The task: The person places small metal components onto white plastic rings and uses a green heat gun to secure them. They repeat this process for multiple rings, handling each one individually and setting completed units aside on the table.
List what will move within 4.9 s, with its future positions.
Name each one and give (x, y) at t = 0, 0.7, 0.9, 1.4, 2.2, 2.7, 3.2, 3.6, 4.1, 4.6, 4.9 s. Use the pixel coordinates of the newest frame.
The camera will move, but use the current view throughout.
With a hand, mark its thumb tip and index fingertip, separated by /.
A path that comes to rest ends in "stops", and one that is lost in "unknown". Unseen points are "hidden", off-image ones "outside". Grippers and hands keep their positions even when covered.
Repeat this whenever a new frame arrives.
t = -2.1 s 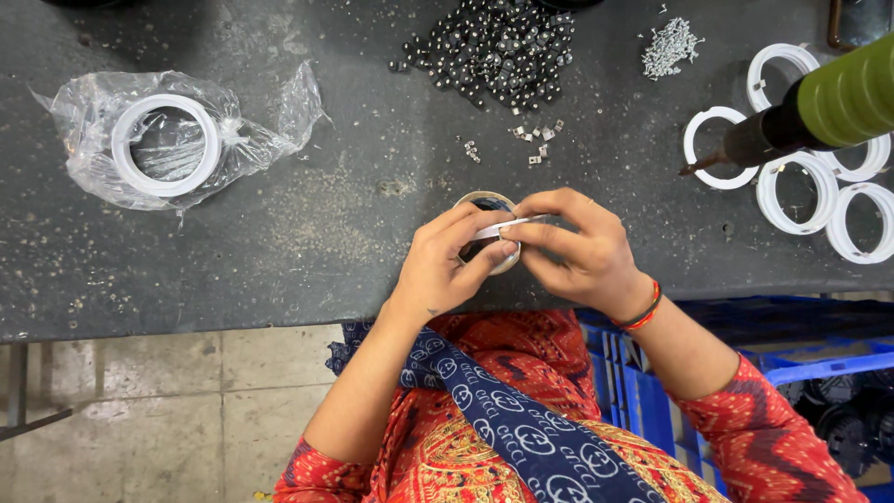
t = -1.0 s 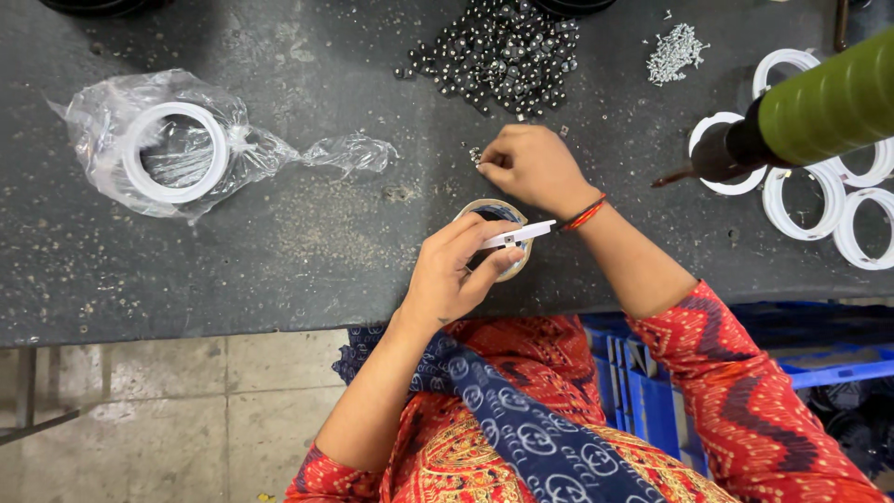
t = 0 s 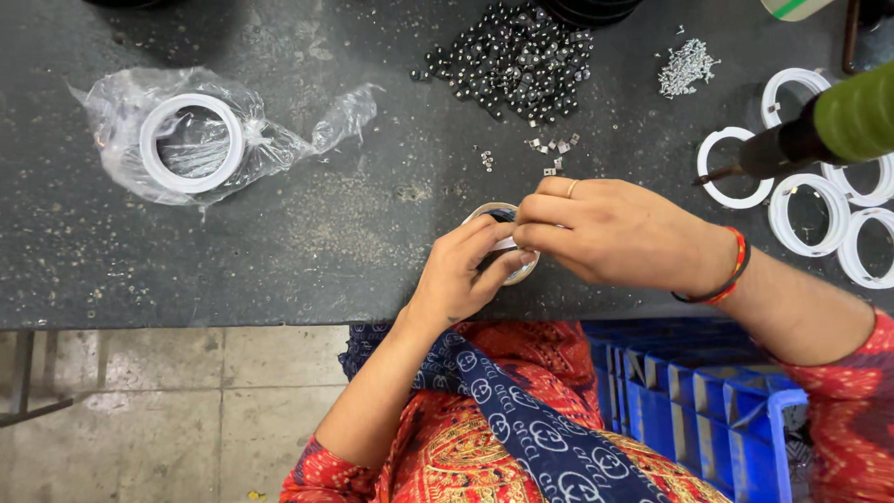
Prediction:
white plastic ring: (508, 242) (512, 238) (512, 237) (514, 237) (522, 234) (536, 231) (533, 232) (532, 233) (531, 236) (523, 236) (519, 236)
green electric screwdriver: (842, 123) (842, 123) (842, 123) (842, 123) (842, 123) (882, 105) (803, 148) (793, 144) (782, 139) (764, 126) (749, 89)
left hand: (529, 257)/(522, 227) (526, 254)/(518, 223) (525, 253)/(518, 223) (531, 251)/(525, 223) (543, 251)/(535, 225) (545, 248)/(540, 225) (549, 248)/(548, 224) (550, 249)/(545, 224) (551, 252)/(541, 227) (535, 248)/(528, 222) (530, 256)/(523, 222)
right hand: (547, 257)/(531, 240) (523, 239)/(523, 226) (521, 239)/(525, 226) (529, 236)/(530, 224) (546, 228)/(541, 218) (852, 82)/(880, 60) (683, 148)/(710, 132) (658, 153)/(690, 138) (622, 173)/(670, 146) (572, 184)/(627, 156) (590, 175)/(627, 129)

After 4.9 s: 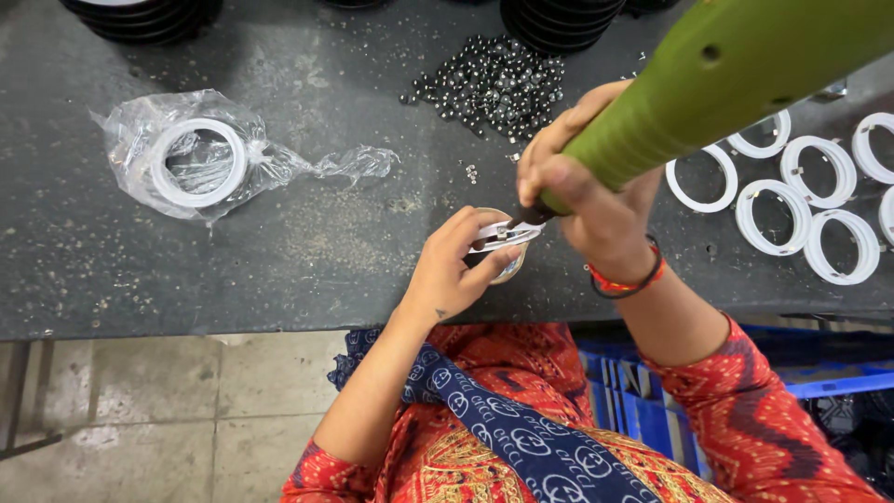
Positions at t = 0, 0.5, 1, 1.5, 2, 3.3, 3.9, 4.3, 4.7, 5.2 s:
white plastic ring: (503, 236) (488, 231) (499, 235) (489, 238) (490, 243) (485, 234) stops
green electric screwdriver: (684, 91) (825, 116) stops
small metal clip: hidden hidden hidden hidden hidden hidden hidden (511, 306) (515, 288) (495, 247)
left hand: (512, 252)/(505, 221) (410, 225)/(448, 219) (468, 246)/(466, 223) (453, 253)/(454, 232) (455, 263)/(458, 244) (437, 282)/(414, 258) (499, 298)/(502, 284) (500, 311)/(492, 286) (510, 300)/(509, 290) (490, 261)/(496, 251)
right hand: (555, 164)/(586, 126) (528, 259)/(526, 235) (542, 241)/(537, 223) (526, 241)/(525, 220) (528, 242)/(521, 221) (565, 231)/(556, 228) (518, 304)/(519, 280) (524, 313)/(515, 300) (528, 286)/(526, 286) (530, 227)/(523, 207)

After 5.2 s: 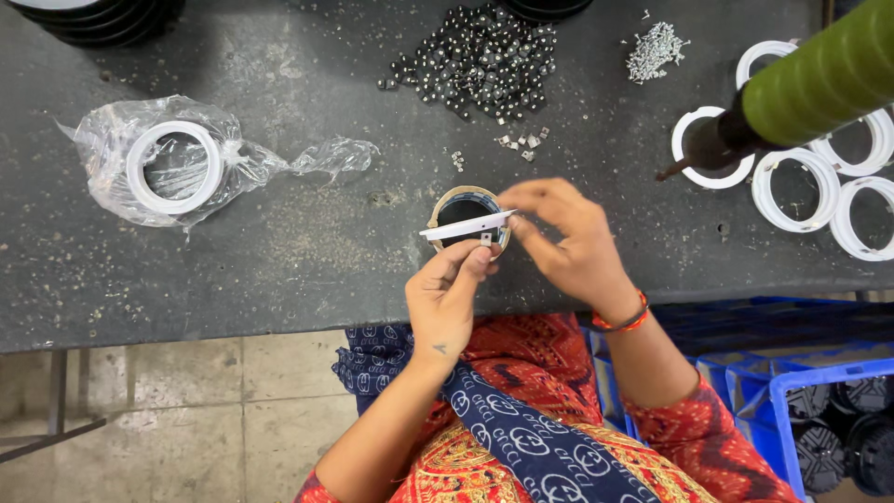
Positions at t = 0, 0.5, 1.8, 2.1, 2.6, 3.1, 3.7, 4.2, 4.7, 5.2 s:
white plastic ring: (468, 225) (465, 229) (483, 234) (483, 235) (488, 231) (489, 240) (494, 249) (496, 236) (490, 241) (487, 244)
small metal clip: (486, 239) (482, 234) (488, 239) (484, 241) (487, 242) (490, 251) (493, 257) (497, 252) (500, 248) hidden
left hand: (481, 254)/(488, 243) (479, 247)/(488, 242) (493, 251)/(486, 223) (493, 254)/(486, 222) (494, 253)/(484, 223) (498, 261)/(489, 233) (500, 276)/(488, 247) (505, 263)/(491, 233) stops
right hand: (518, 218)/(509, 198) (512, 233)/(504, 215) (514, 251)/(500, 235) (515, 251)/(495, 237) (535, 222)/(532, 206) (477, 160)/(472, 152) (447, 157)/(451, 152) (523, 188)/(526, 180) (512, 252)/(507, 238) (525, 256)/(501, 244)

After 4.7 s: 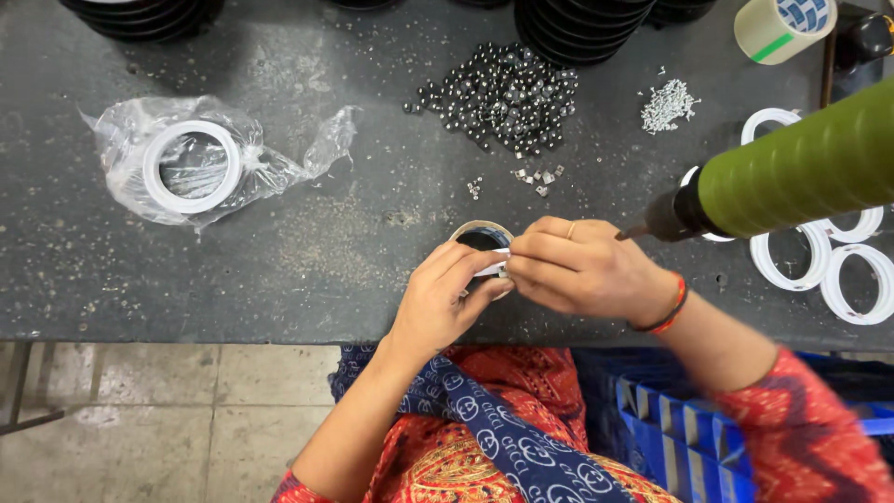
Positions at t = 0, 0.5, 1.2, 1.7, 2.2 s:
white plastic ring: (492, 264) (487, 267) (490, 268) (499, 264) (472, 251)
small metal clip: (503, 272) hidden hidden (502, 273) (471, 257)
left hand: (509, 288)/(499, 258) (504, 287)/(497, 254) (506, 286)/(497, 256) (512, 285)/(501, 256) (478, 265)/(470, 242)
right hand: (515, 277)/(513, 264) (527, 282)/(506, 269) (539, 290)/(508, 269) (679, 307)/(720, 292) (576, 284)/(579, 275)

